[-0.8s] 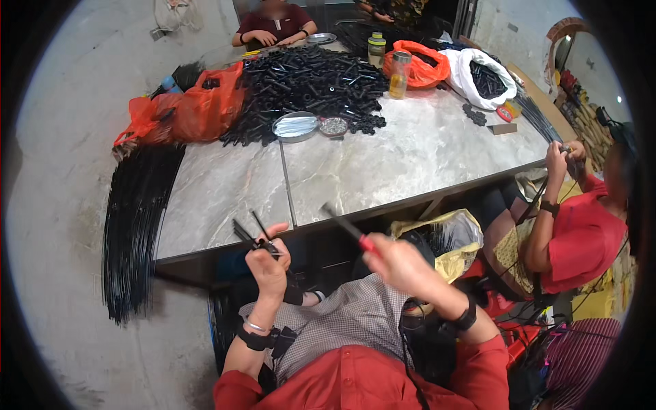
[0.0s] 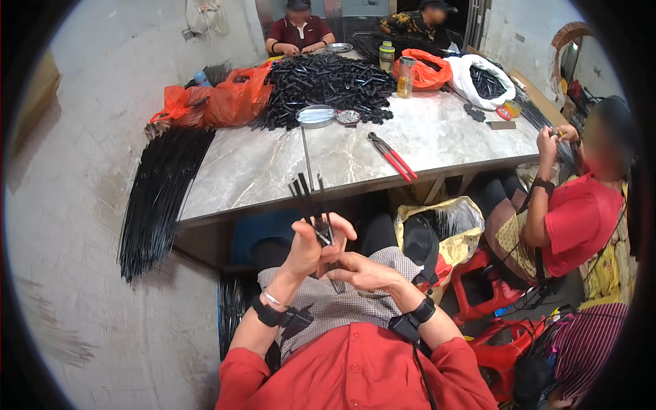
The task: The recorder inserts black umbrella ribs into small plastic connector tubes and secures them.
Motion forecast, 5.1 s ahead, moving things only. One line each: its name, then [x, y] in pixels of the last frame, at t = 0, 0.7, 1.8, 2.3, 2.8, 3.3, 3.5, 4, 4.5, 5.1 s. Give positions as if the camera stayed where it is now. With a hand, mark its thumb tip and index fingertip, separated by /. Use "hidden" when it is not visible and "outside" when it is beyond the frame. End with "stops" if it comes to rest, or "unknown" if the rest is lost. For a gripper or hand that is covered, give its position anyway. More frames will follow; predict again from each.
bundle of black umbrella ribs: [323, 234] [331, 214] [332, 194] [329, 194] [328, 192] [313, 192] [310, 192] [307, 191] [306, 196] [318, 191]
left hand: [293, 227]/[354, 238] [347, 219]/[313, 172] [336, 204]/[335, 192] [332, 203]/[329, 195] [333, 200]/[325, 194] [317, 204]/[307, 197] [314, 203]/[304, 195] [313, 200]/[303, 196] [310, 204]/[302, 200] [320, 201]/[312, 198]
right hand: [330, 278]/[319, 271] [331, 261]/[329, 259] [339, 187]/[321, 164] [334, 180]/[316, 169] [336, 183]/[323, 158] [363, 131]/[360, 131] [364, 128]/[363, 127] [352, 108]/[350, 106] [347, 105]/[341, 98] [361, 136]/[353, 129]

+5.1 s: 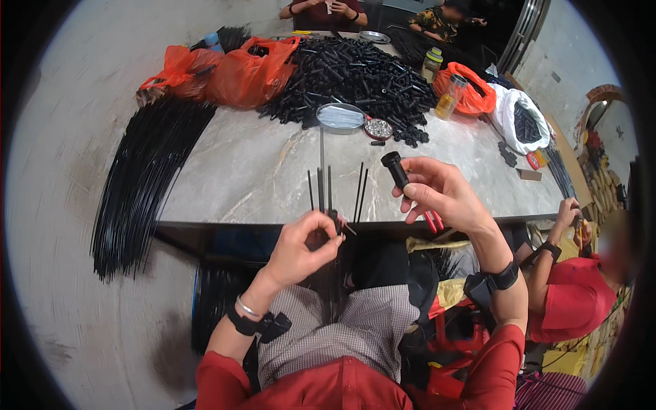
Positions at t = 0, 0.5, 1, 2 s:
bundle of black umbrella ribs: [333, 231] [334, 246] [329, 242] [328, 232]
black plastic connector tube: [398, 173] [399, 223] [387, 215] [338, 211]
left hand: [333, 242]/[325, 238] [340, 250]/[332, 246] [338, 244]/[335, 236] [340, 234]/[324, 181]
right hand: [409, 186]/[397, 168] [416, 231]/[396, 220] [403, 219]/[385, 212] [342, 190]/[346, 188]

